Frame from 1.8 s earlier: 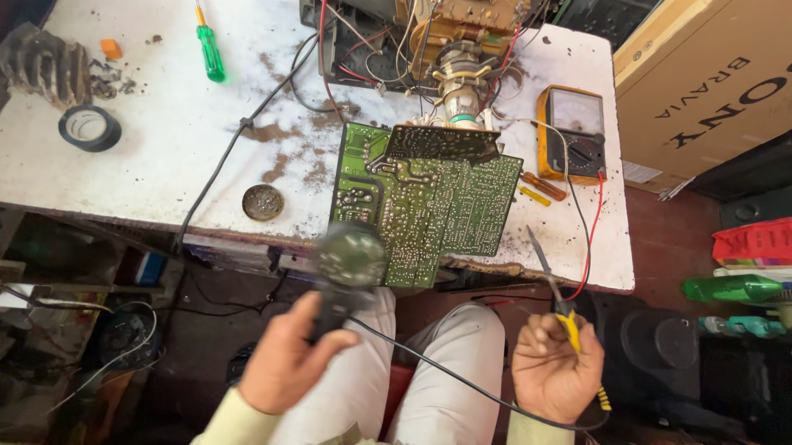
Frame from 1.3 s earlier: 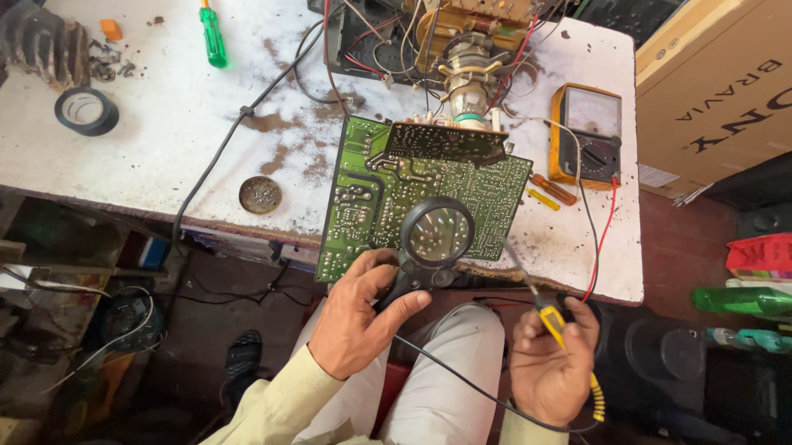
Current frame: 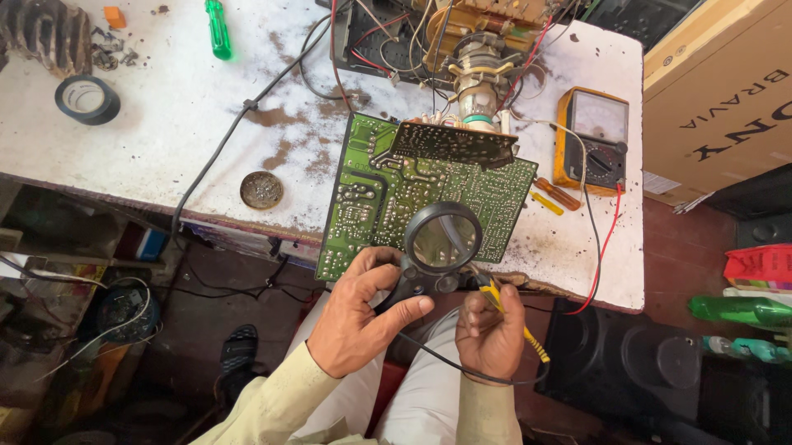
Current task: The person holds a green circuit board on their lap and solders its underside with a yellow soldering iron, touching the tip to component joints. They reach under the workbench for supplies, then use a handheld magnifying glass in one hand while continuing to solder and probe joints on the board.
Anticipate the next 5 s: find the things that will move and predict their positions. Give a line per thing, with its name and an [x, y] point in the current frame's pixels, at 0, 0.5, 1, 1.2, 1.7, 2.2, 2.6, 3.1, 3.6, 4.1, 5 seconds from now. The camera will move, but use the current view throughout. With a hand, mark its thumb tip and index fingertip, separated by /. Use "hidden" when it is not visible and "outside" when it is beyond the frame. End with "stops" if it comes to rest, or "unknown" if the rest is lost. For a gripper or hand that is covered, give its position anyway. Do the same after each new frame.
yellow soldering iron: [491, 290] [492, 293] [560, 327] [547, 321] [490, 294] [490, 292] [486, 292] [509, 309] [511, 310] [487, 295] [479, 301]
right hand: [512, 291]/[491, 290] [509, 299]/[504, 297] [585, 331]/[568, 328] [571, 326]/[554, 321] [511, 297]/[499, 294] [510, 294]/[493, 290] [506, 290]/[484, 293] [529, 318]/[518, 316] [532, 312]/[523, 313] [507, 298]/[500, 301] [498, 303]/[488, 306]

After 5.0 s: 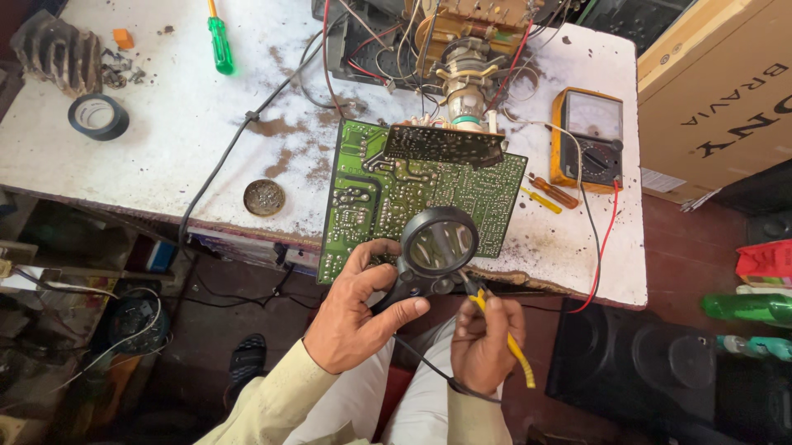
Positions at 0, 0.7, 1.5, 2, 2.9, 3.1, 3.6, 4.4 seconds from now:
yellow soldering iron: [480, 300] [540, 321] [473, 299] [488, 308] [475, 302] [481, 307] [547, 321] [491, 303]
right hand: [499, 301]/[489, 305] [561, 323]/[551, 323] [493, 296]/[475, 299] [504, 315]/[498, 316] [495, 302]/[485, 307] [502, 313]/[494, 316] [569, 325]/[552, 327] [506, 310]/[503, 308]

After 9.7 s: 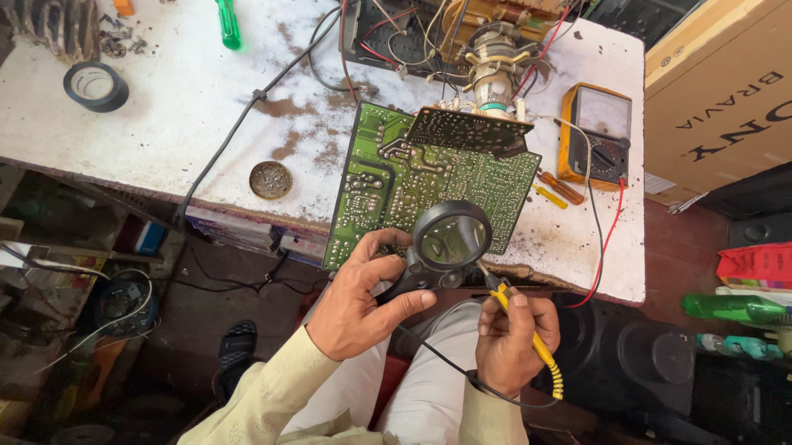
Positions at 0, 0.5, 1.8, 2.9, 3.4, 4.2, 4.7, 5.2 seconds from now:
right hand: [523, 299]/[515, 306] [514, 302]/[511, 307] [506, 305]/[502, 311] unknown

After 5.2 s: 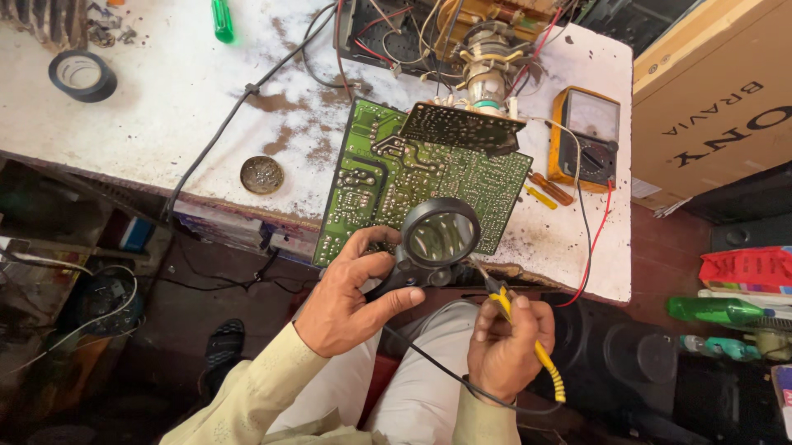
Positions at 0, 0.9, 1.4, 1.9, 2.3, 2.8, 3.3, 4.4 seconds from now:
yellow soldering iron: [501, 298] [560, 333] [544, 333] [490, 299] [481, 294] [472, 294] [508, 318] [476, 294]
right hand: [524, 301]/[514, 310] [582, 337]/[559, 336] [564, 335]/[555, 338] [510, 299]/[502, 308] [503, 292]/[492, 298] [493, 290]/[479, 298] [527, 320]/[518, 327] [498, 294]/[487, 298]

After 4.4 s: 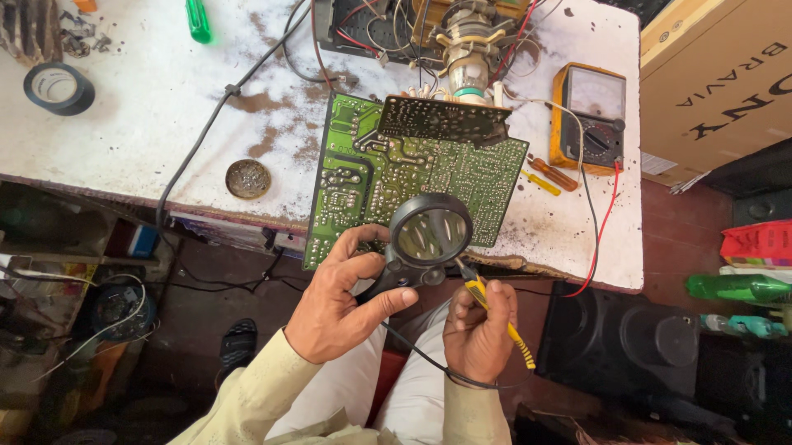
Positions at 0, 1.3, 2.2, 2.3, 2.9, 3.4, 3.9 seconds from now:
yellow soldering iron: [476, 288] [519, 310] [474, 285] [470, 285] stops
right hand: [499, 287]/[488, 292] [540, 310]/[529, 314] [495, 282]/[483, 289] [491, 280]/[477, 289] [492, 290]/[483, 297] [493, 288]/[482, 298] [491, 286]/[476, 294]

